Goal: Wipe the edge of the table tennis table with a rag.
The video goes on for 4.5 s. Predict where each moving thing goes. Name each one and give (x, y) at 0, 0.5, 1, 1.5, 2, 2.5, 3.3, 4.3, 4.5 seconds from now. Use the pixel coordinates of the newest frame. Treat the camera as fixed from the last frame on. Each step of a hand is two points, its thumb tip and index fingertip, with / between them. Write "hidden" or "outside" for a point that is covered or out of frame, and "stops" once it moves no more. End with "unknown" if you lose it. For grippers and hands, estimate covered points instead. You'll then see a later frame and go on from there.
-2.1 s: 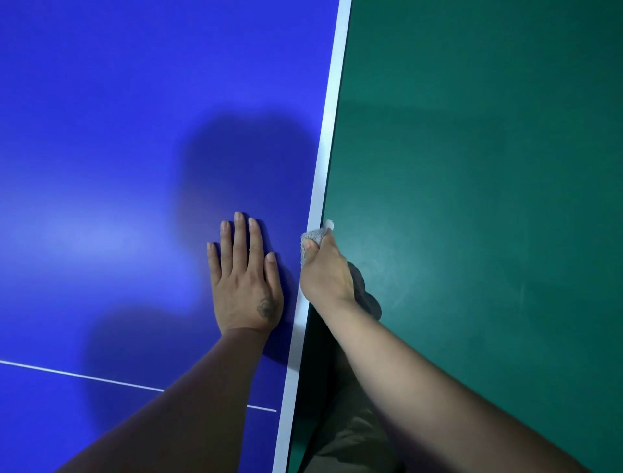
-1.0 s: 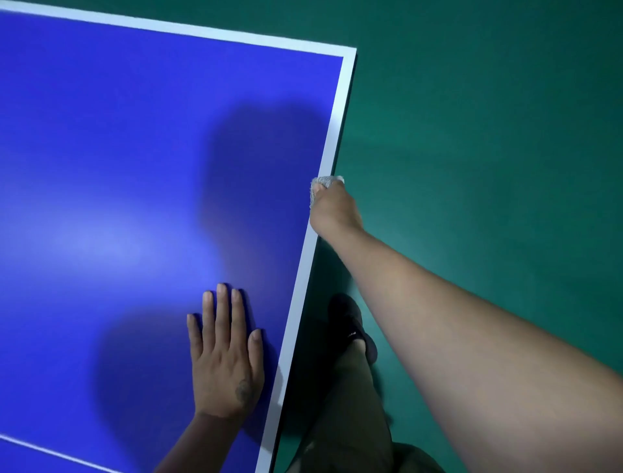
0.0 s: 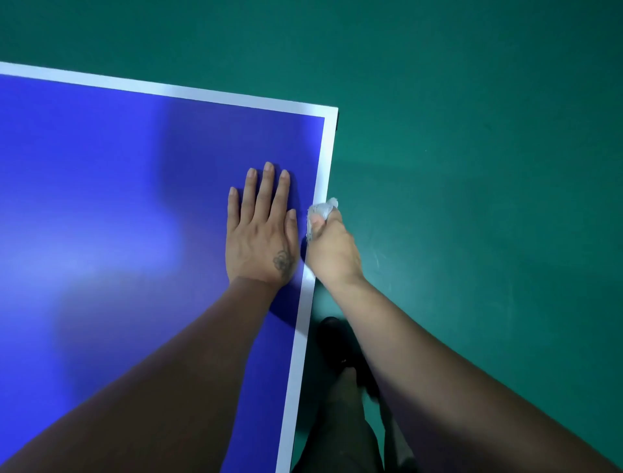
small grey rag: (320, 212) (318, 232) (329, 163) (328, 159) (342, 109) (321, 114) (298, 113) (220, 102) (156, 92)
left hand: (287, 210)/(278, 171) (285, 210)/(277, 171) (285, 210)/(279, 172) (284, 209)/(277, 172) (235, 98)/(198, 96) (226, 106)/(185, 101) (222, 112)/(180, 117) (225, 116)/(182, 119) (227, 120)/(186, 122)
right hand: (319, 217)/(331, 209) (314, 232)/(328, 222) (327, 168)/(342, 155) (326, 161)/(343, 145) (343, 108)/(339, 107) (316, 108)/(320, 124) (300, 110)/(280, 107) (219, 98)/(209, 96) (159, 89)/(172, 101)

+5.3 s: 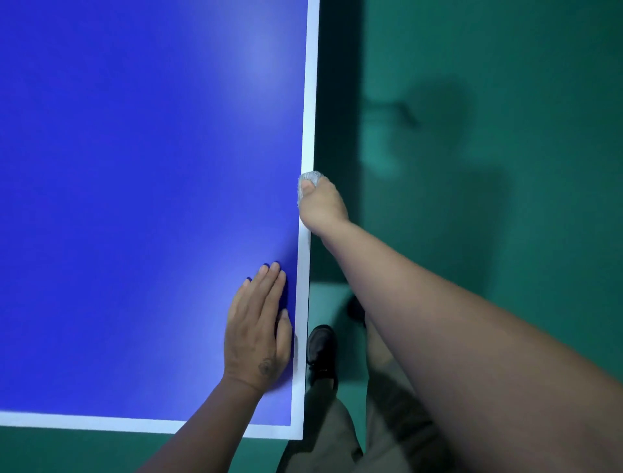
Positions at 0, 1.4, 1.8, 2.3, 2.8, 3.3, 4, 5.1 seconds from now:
small grey rag: (309, 181) (315, 100) (316, 71) (316, 38) (320, 20) outside outside outside
left hand: (280, 309)/(276, 272) (266, 106)/(261, 72) (268, 104)/(261, 75) (279, 103)/(262, 76) (281, 79)/(259, 73) outside outside outside
right hand: (309, 184)/(306, 191) (313, 94)/(326, 87) (312, 67)/(328, 66) (316, 30)/(319, 39) (318, 15)/(328, 19) outside outside outside

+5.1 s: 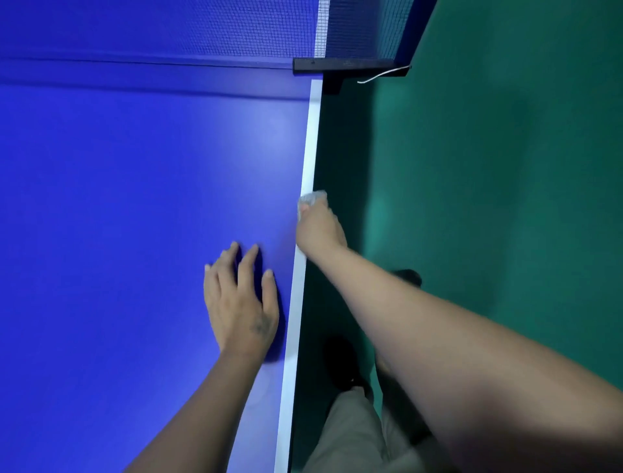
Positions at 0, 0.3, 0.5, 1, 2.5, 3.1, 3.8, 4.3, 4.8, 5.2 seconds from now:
small grey rag: (311, 201) (308, 231) (311, 196) (315, 169) (400, 47) outside outside outside outside outside
left hand: (262, 271)/(248, 249) (278, 150)/(263, 118) (280, 146)/(269, 118) (277, 145)/(266, 116) (372, 41)/(379, 74) outside outside outside outside outside
right hand: (311, 213)/(308, 208) (304, 236)/(322, 215) (307, 197)/(324, 184) (307, 169)/(327, 154) (420, 73)/(414, 30) outside outside outside outside outside

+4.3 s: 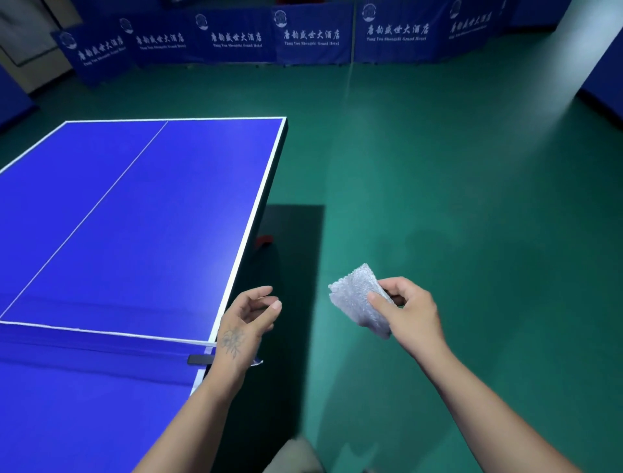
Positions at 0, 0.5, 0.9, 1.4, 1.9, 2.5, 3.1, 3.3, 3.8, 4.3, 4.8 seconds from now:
small grey rag: (361, 298) (358, 210) (356, 152) (359, 100) (335, 68) (298, 50) (256, 45) (234, 50) (177, 47) (114, 46) (53, 57)
left hand: (276, 305)/(272, 291) (307, 216)/(302, 208) (317, 156)/(314, 149) (326, 103)/(323, 99) (310, 74)/(305, 76) (280, 60)/(276, 59) (248, 49)/(243, 56) (228, 57)/(223, 65) (169, 51)/(163, 58) (108, 50)/(101, 57) (47, 63)/(41, 70)
right hand: (373, 295)/(373, 291) (366, 210)/(367, 209) (363, 152)/(365, 150) (363, 101)/(365, 99) (339, 68)/(339, 66) (300, 49)/(301, 47) (256, 43)/(256, 42) (235, 49)/(234, 47) (177, 46)/(176, 44) (116, 46)/(114, 43) (52, 56)/(52, 54)

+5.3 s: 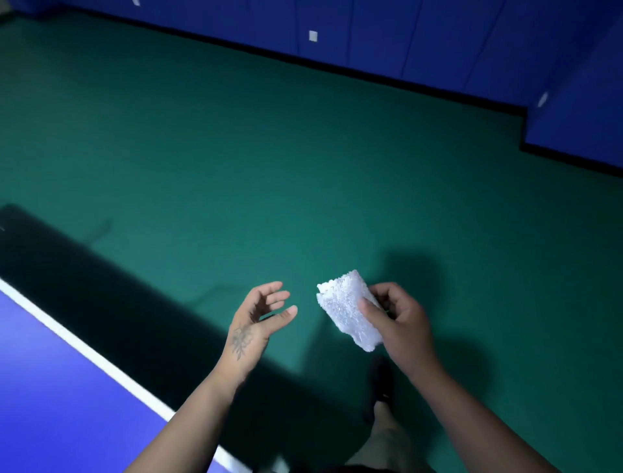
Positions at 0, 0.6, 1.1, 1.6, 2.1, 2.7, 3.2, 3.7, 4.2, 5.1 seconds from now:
small grey rag: (349, 308) (285, 170) (190, 108) (136, 56) (71, 35) (12, 15) outside outside outside outside
left hand: (297, 314)/(283, 291) (244, 184)/(239, 198) (151, 119)/(143, 123) (95, 53)/(87, 59) (33, 31)/(25, 43) outside outside outside outside outside
right hand: (358, 302)/(364, 301) (288, 168)/(290, 164) (194, 104)/(194, 100) (138, 54)/(138, 51) (74, 32)/(72, 27) (15, 14)/(12, 9) outside outside outside outside

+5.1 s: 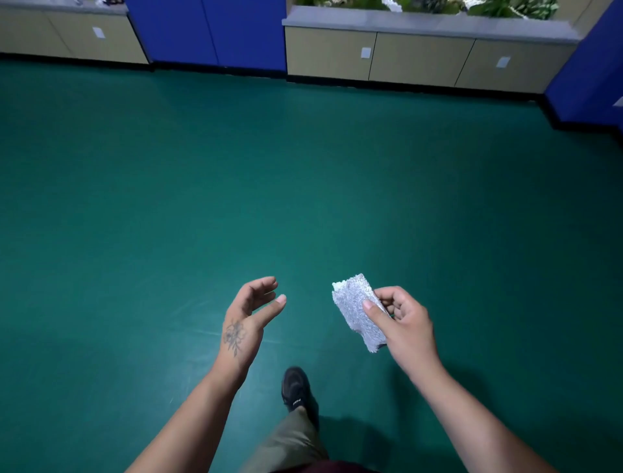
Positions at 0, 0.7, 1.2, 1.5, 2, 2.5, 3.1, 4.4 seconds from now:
small grey rag: (360, 309) (334, 120) (327, 51) (319, 24) outside outside outside outside
left hand: (285, 302)/(278, 283) (292, 115)/(290, 110) (297, 50)/(296, 47) (292, 23)/(290, 20) outside outside outside outside
right hand: (366, 304)/(369, 303) (339, 119)/(341, 115) (331, 51)/(332, 47) (321, 24)/(322, 21) outside outside outside outside

